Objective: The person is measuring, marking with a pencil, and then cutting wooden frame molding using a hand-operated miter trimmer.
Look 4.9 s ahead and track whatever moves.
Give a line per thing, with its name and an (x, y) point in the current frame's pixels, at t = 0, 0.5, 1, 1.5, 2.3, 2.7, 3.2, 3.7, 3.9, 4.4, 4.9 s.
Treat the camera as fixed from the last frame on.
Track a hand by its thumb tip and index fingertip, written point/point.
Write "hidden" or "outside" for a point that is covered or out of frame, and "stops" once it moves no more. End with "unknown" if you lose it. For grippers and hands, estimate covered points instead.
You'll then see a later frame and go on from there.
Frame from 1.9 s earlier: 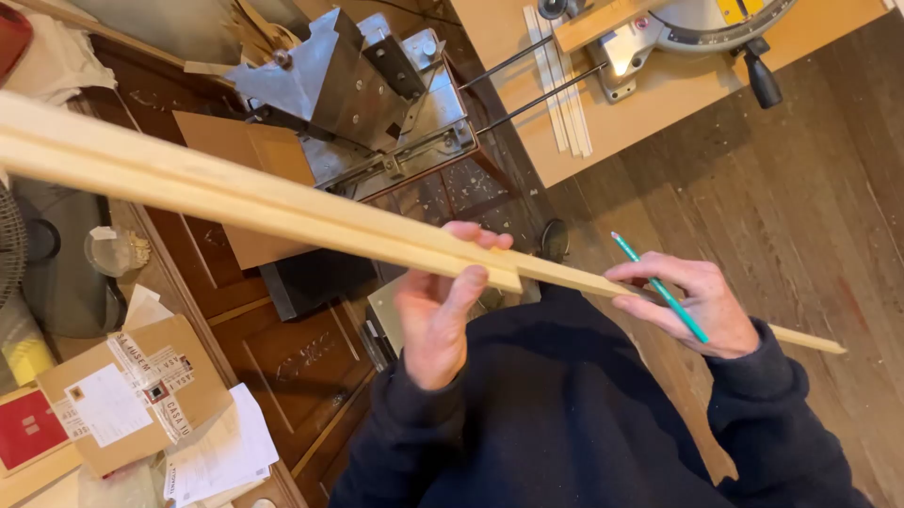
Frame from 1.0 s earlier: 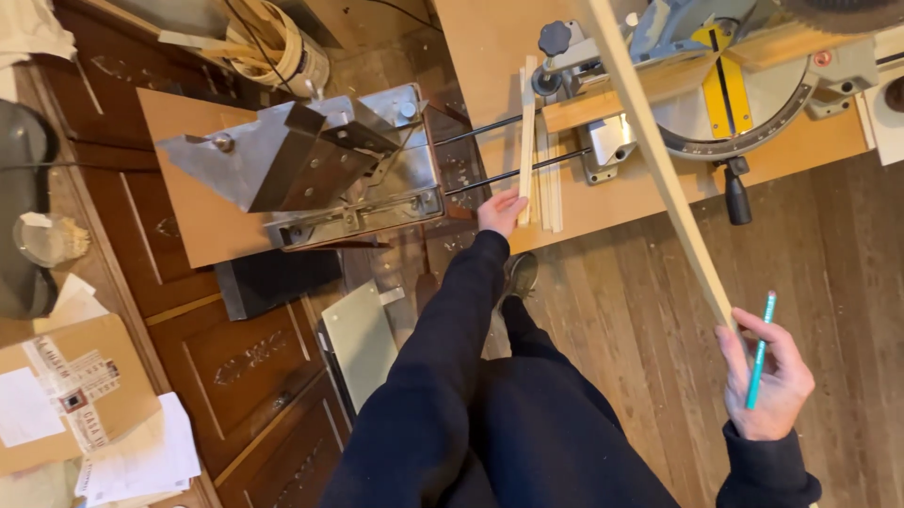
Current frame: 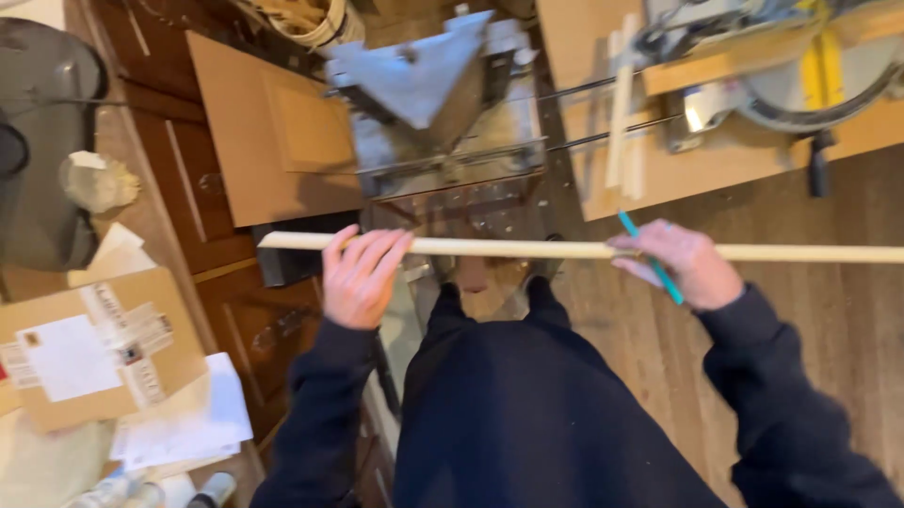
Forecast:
long wooden molding strip: (593, 250) (517, 146) (610, 106) (610, 99) (347, 216) (642, 128) (619, 121) (594, 118) stops
teal pencil: (650, 258) (586, 149) (581, 151) (581, 169) hidden hidden hidden (555, 194) stops
left hand: (395, 257)/(406, 235) (369, 180)/(377, 171) (361, 172)/(366, 164) (417, 181)/(409, 166) (423, 187)/(425, 170) (416, 188)/(416, 170) (412, 184)/(413, 165) stops
right hand: (619, 268)/(613, 247) (566, 153)/(568, 147) (576, 145)/(561, 134) (563, 163)/(556, 143) (588, 180)/(594, 172) (586, 204)/(591, 190) (575, 191)/(580, 179) (555, 179)/(547, 162) (553, 186)/(545, 170) (546, 185)/(544, 169) (546, 184)/(541, 166)

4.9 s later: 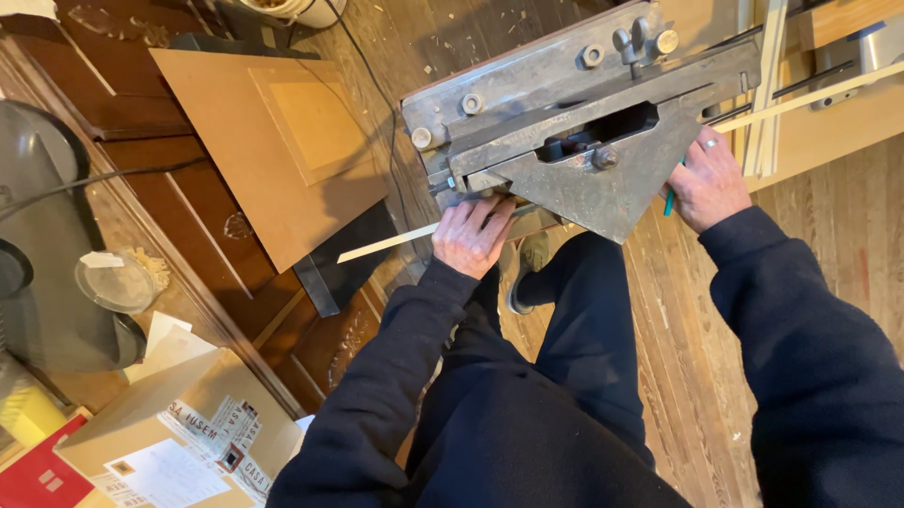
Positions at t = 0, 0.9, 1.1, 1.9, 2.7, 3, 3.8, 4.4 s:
long wooden molding strip: (756, 116) (764, 115) (764, 115) (754, 120) (751, 65) (742, 136) (770, 134) (824, 105)
teal pencil: (671, 198) (677, 167) (677, 169) (665, 211) (652, 110) (654, 184) (665, 169) (736, 134)
left hand: (506, 220)/(508, 202) (511, 220)/(513, 202) (510, 219)/(513, 202) (507, 221)/(509, 204) (490, 235)/(489, 225) (504, 224)/(506, 206) (507, 225)/(508, 212) (511, 228)/(512, 215)
right hand: (660, 182)/(656, 163) (649, 183)/(653, 163) (649, 184)/(653, 162) (667, 179)/(660, 161) (646, 179)/(647, 157) (638, 179)/(641, 163) (650, 189)/(641, 168) (735, 146)/(710, 137)

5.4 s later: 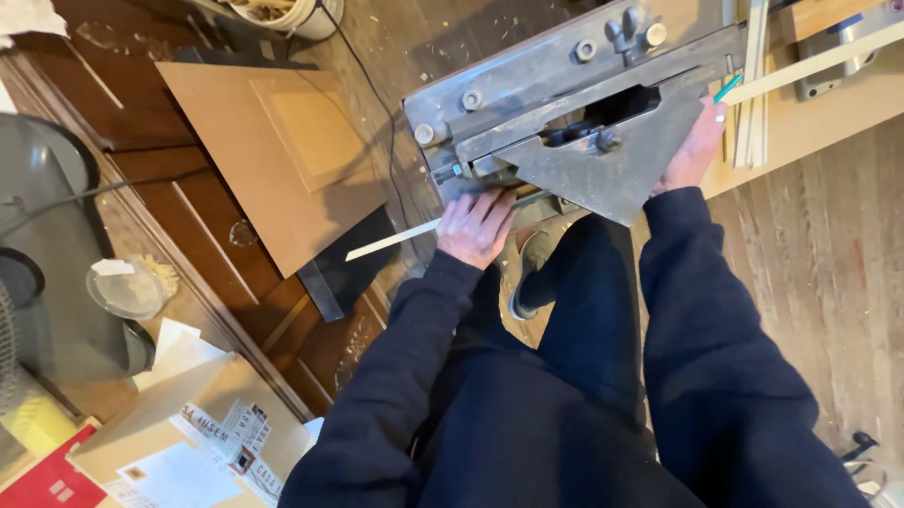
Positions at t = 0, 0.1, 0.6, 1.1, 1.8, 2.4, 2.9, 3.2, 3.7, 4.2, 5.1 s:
teal pencil: (726, 90) (728, 93) (729, 94) (692, 120) (725, 82) (689, 123) (724, 81) (696, 110) (692, 112) (723, 85) (721, 84)
right hand: (690, 105)/(692, 102) (718, 108)/(695, 107) (691, 112)/(693, 103) (670, 105)/(675, 106) (689, 107)/(694, 92) (669, 103)/(675, 107) (663, 108)/(681, 99) (656, 109)/(679, 103) (665, 103)/(676, 100) (680, 103)/(682, 104) (669, 104)/(680, 98)

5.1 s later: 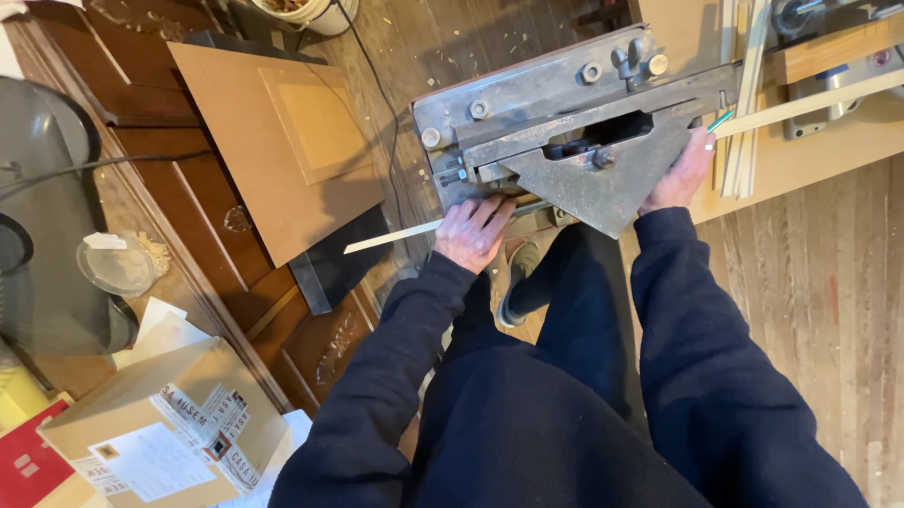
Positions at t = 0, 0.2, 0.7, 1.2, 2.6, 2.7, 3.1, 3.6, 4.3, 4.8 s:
long wooden molding strip: (749, 121) (745, 124) (745, 117) (749, 120) (752, 124) (751, 124) (751, 121) (757, 127) (809, 121) (852, 117)
short wooden molding piece: hidden hidden hidden hidden hidden hidden hidden hidden (428, 270) (442, 335)
teal pencil: (718, 123) (685, 151) (718, 117) (715, 121) (718, 124) (718, 124) (686, 149) (703, 128) (720, 199) (732, 249)
left hand: (501, 223)/(511, 197) (501, 223)/(510, 200) (503, 222)/(510, 200) (504, 226)/(512, 200) (503, 226)/(513, 202) (503, 226)/(513, 202) (505, 221)/(512, 205) (507, 229)/(508, 202) (450, 282)/(455, 264) (468, 339)/(466, 332)
right hand: (668, 136)/(679, 132) (662, 136)/(670, 137) (682, 131)/(681, 124) (701, 145)/(696, 125) (686, 138)/(682, 132) (697, 138)/(682, 136) (665, 137)/(665, 137) (668, 143)/(680, 123) (652, 170)/(644, 160) (712, 230)/(716, 229)

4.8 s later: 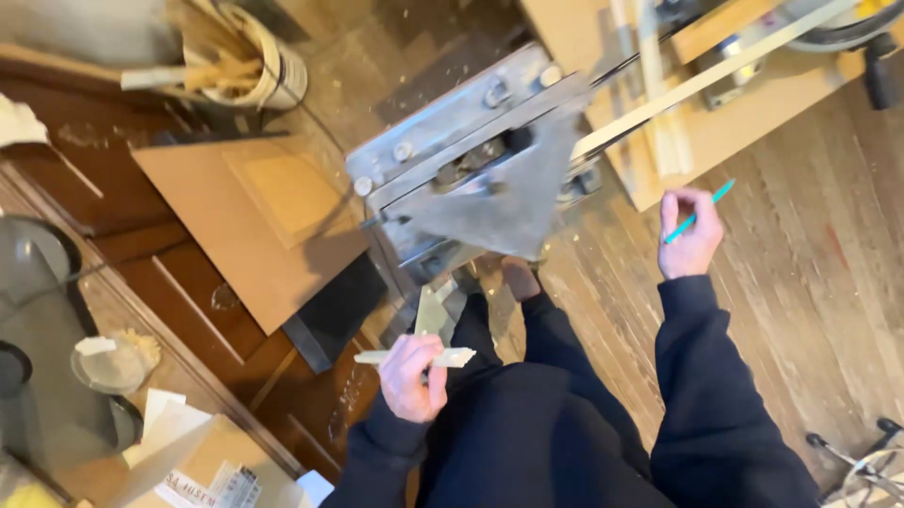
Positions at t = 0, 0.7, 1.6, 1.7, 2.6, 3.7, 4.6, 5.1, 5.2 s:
short wooden molding piece: (654, 78) (645, 88) (783, 386) (734, 403) (675, 448) (720, 445) (711, 488) (746, 497) (726, 475)
short wooden molding piece: (414, 357) (499, 365) (532, 386) (529, 396) (521, 493) (543, 478) (553, 467) (560, 480) (560, 477)
teal pencil: (698, 213) (675, 188) (874, 346) (819, 365) (724, 393) (733, 423) (729, 456) (757, 462) (739, 448)
left hand: (443, 357)/(435, 350) (515, 357)/(528, 330) (562, 380)/(558, 341) (561, 391)/(553, 353) (563, 445)/(573, 456) (572, 447)/(577, 446) (579, 462)/(575, 427) (583, 473)/(579, 442) (582, 470)/(578, 440)
right hand: (673, 199)/(678, 198) (644, 178)/(646, 175) (852, 355)/(805, 280) (810, 380)/(741, 298) (677, 365)/(646, 347) (628, 415)/(648, 392) (611, 438)/(636, 419) (623, 455)/(678, 470) (624, 452)/(665, 417)

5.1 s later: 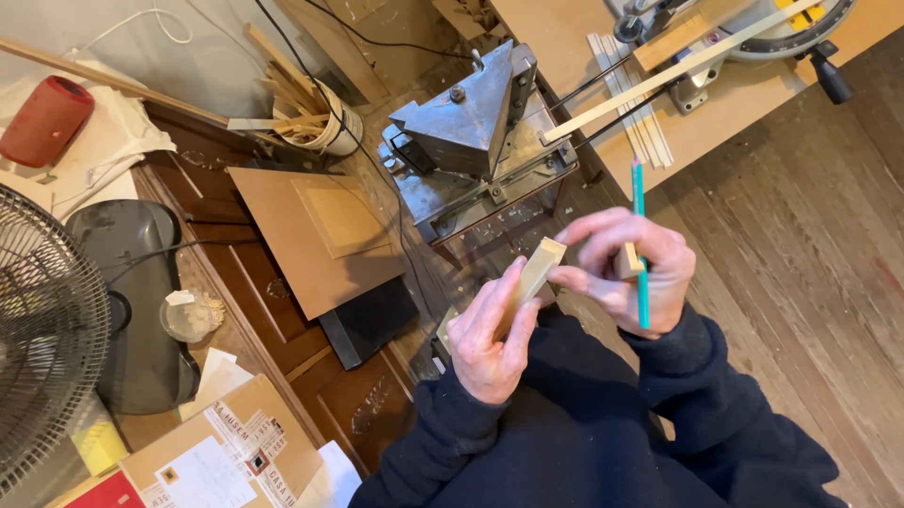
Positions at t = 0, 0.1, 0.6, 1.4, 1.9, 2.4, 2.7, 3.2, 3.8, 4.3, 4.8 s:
short wooden molding piece: (629, 262) (621, 261) (590, 266) (479, 198) (478, 202) (489, 194) (496, 196) (493, 194) (493, 249) (531, 262) (687, 251)
short wooden molding piece: (511, 299) (512, 299) (487, 277) (470, 201) (476, 202) (477, 198) (486, 198) (486, 194) (487, 250) (526, 260) (683, 246)
teal pencil: (640, 246) (631, 245) (623, 223) (525, 188) (521, 194) (530, 179) (535, 175) (532, 175) (511, 207) (576, 218) (794, 208)
left hand: (532, 301)/(518, 259) (533, 302)/(518, 259) (462, 244)/(487, 213) (471, 220)/(469, 193) (476, 219)/(471, 192) (488, 222)/(478, 190) (487, 217)/(482, 194) (486, 220)/(484, 196) (535, 311)/(542, 291) (550, 322)/(557, 302) (653, 306)/(652, 285)
right hand: (554, 270)/(583, 258) (556, 271)/(573, 227) (604, 213)/(575, 183) (478, 215)/(466, 176) (478, 220)/(465, 184) (484, 206)/(477, 178) (492, 207)/(484, 179) (489, 206)/(483, 179) (451, 231)/(460, 197) (507, 242)/(523, 210) (719, 229)/(734, 201)

